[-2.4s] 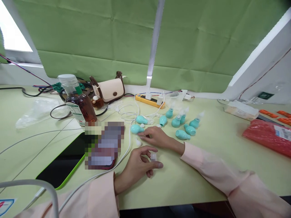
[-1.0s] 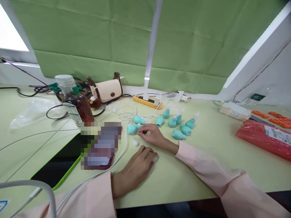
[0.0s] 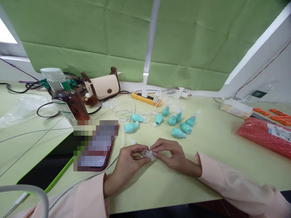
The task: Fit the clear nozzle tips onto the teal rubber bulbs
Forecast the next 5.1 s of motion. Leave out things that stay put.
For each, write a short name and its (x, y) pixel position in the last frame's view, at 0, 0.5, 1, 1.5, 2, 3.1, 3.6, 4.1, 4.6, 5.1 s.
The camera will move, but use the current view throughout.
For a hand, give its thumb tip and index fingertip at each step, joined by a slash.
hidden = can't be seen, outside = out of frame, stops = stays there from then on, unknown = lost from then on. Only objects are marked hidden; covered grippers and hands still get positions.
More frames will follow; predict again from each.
teal rubber bulb: (159, 119) (159, 119) (159, 119) (159, 119) (159, 119) (167, 152) (163, 156) (162, 154) (149, 150) (139, 181)
clear plastic connector: (148, 154) (148, 154) (150, 153) (150, 156) (143, 150) (148, 150) (148, 152) (147, 154) (139, 141) (154, 166)
left hand: (151, 158)/(151, 150) (152, 158)/(151, 151) (151, 157)/(149, 151) (152, 155)/(150, 148) (153, 154)/(148, 152) (151, 153)/(151, 155) (153, 155)/(152, 157) (153, 159)/(152, 162) (146, 145)/(146, 142) (155, 159)/(154, 165)
right hand: (155, 154)/(151, 155) (155, 160)/(147, 158) (153, 160)/(151, 144) (152, 161)/(149, 154) (157, 145)/(153, 127) (161, 156)/(159, 151) (159, 160)/(157, 152) (156, 166)/(156, 157) (159, 149)/(155, 137) (138, 144)/(134, 134)

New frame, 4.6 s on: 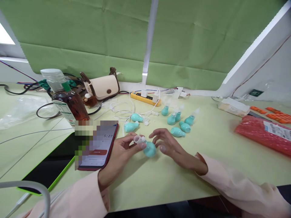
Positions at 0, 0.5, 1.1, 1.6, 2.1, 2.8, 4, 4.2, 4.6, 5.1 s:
teal rubber bulb: (149, 149) (140, 180) (138, 167) (141, 162) (143, 164) (144, 165) (168, 123) stops
clear plastic connector: (140, 140) (153, 165) (148, 152) (150, 152) (152, 159) (153, 161) (172, 118) stops
translucent white nozzle tip: (133, 141) (133, 141) (147, 137) (156, 143) (158, 154) (158, 158) (175, 114) stops
left hand: (146, 143)/(146, 141) (155, 158)/(154, 163) (153, 158)/(153, 157) (156, 160)/(154, 162) (156, 166)/(156, 169) (156, 169)/(158, 173) (150, 158)/(156, 154) (149, 158)/(156, 157) (148, 159)/(155, 160) (147, 159)/(154, 160)
right hand: (159, 147)/(155, 136) (138, 143)/(134, 133) (152, 142)/(150, 137) (158, 152)/(156, 143) (163, 160)/(159, 156) (163, 163)/(160, 163) (174, 113)/(175, 115) (173, 112)/(175, 110) (156, 118)/(151, 111) (151, 122)/(148, 119)

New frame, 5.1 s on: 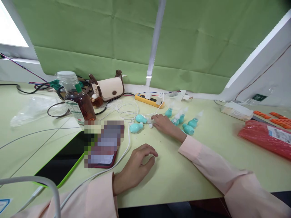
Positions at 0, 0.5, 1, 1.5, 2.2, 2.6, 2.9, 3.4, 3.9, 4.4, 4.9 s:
clear plastic connector: (151, 121) (152, 143) (155, 159) (150, 148) (153, 150) (153, 150) (154, 150) (152, 150) (156, 150) (155, 150) (154, 151)
left hand: (153, 158)/(160, 159) (152, 145)/(150, 134) (162, 165)/(158, 160) (156, 150)/(153, 143) (156, 151)/(154, 145) (155, 150)/(152, 144) (155, 150)/(152, 145) (154, 150)/(151, 144) (157, 153)/(154, 144) (158, 154)/(154, 144) (159, 153)/(154, 147)
right hand: (155, 123)/(152, 120) (155, 148)/(153, 146) (142, 136)/(138, 134) (142, 132)/(141, 135) (160, 151)/(154, 148) (162, 152)/(155, 148) (162, 152)/(155, 147) (158, 163)/(153, 147) (157, 150)/(150, 146) (156, 142)/(150, 138) (136, 132)/(132, 124)

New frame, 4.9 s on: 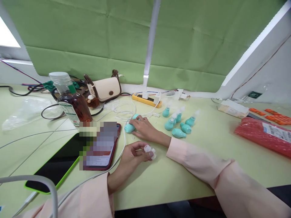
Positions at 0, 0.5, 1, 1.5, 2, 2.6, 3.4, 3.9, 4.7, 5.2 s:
teal rubber bulb: (130, 127) (162, 133) (159, 156) (157, 163) (157, 158) (158, 166) (155, 153) (142, 159) (142, 158) (143, 161)
clear plastic connector: (150, 151) (148, 147) (145, 160) (143, 163) (145, 162) (144, 155) (142, 146) (147, 152) (150, 153) (149, 156)
translucent white nozzle tip: (151, 127) (151, 127) (151, 127) (151, 127) (151, 127) (151, 127) (151, 127) (153, 132) (156, 143) (155, 152)
left hand: (156, 153)/(151, 148) (151, 148)/(152, 143) (143, 150)/(144, 150) (141, 152)/(141, 155) (140, 155)/(142, 159) (142, 163)/(150, 171) (148, 148)/(144, 141) (152, 154)/(150, 149) (154, 154)/(153, 159) (155, 158)/(155, 167)
right hand: (134, 132)/(129, 125) (165, 136)/(160, 129) (156, 165)/(157, 153) (150, 172)/(150, 159) (150, 163)/(148, 159) (148, 153)/(152, 171) (155, 145)/(152, 150) (149, 130)/(147, 124) (156, 143)/(160, 140) (157, 153)/(153, 147)

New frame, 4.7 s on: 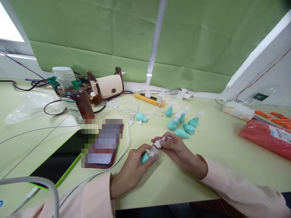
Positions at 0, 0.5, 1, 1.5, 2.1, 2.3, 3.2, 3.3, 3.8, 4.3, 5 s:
teal rubber bulb: (145, 158) (145, 162) (146, 166) (147, 172) (145, 165) (144, 161) (145, 161) (144, 161) (145, 164) (146, 166) (145, 161)
clear plastic connector: (152, 153) (152, 156) (154, 161) (156, 167) (154, 169) (154, 170) (155, 165) (155, 163) (153, 161) (153, 162) (156, 156)
translucent white nozzle tip: (159, 143) (158, 151) (160, 156) (163, 163) (162, 165) (164, 171) (164, 163) (163, 161) (160, 157) (160, 158) (162, 151)
left hand: (157, 154)/(155, 158) (158, 158)/(157, 167) (160, 163)/(161, 167) (160, 171)/(162, 169) (156, 168)/(158, 163) (154, 166)/(159, 161) (156, 165)/(158, 157) (156, 164)/(157, 156) (154, 162)/(156, 154) (155, 164)/(157, 155) (159, 161)/(158, 156)
right hand: (160, 142)/(164, 140) (160, 153)/(156, 147) (165, 158)/(160, 152) (168, 166)/(166, 159) (164, 173)/(167, 168) (170, 178)/(168, 183) (169, 170)/(160, 163) (167, 167)/(158, 160) (161, 164)/(155, 157) (159, 163)/(156, 159) (164, 151)/(159, 148)

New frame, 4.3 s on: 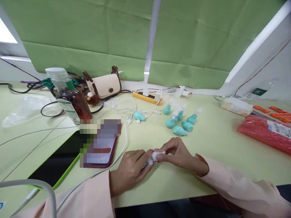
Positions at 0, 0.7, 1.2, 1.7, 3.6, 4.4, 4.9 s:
teal rubber bulb: (145, 165) (143, 159) (143, 174) (207, 126) (199, 127) stops
clear plastic connector: (151, 160) (153, 154) (153, 158) (213, 119) (205, 121) stops
translucent white nozzle tip: (157, 156) (159, 149) (158, 150) (217, 115) (209, 118) stops
clear plastic connector: (157, 112) (157, 112) (157, 112) (157, 112) (146, 119) (151, 167) (144, 149)
left hand: (152, 162)/(155, 153) (157, 159)/(156, 154) (155, 155)/(160, 161) (149, 150)/(153, 154) unknown
right hand: (156, 161)/(154, 157) (161, 149)/(156, 147) (158, 157)/(154, 155) (218, 115)/(219, 115) (149, 124)/(146, 118) (134, 138)/(131, 138) (152, 141)/(150, 140)

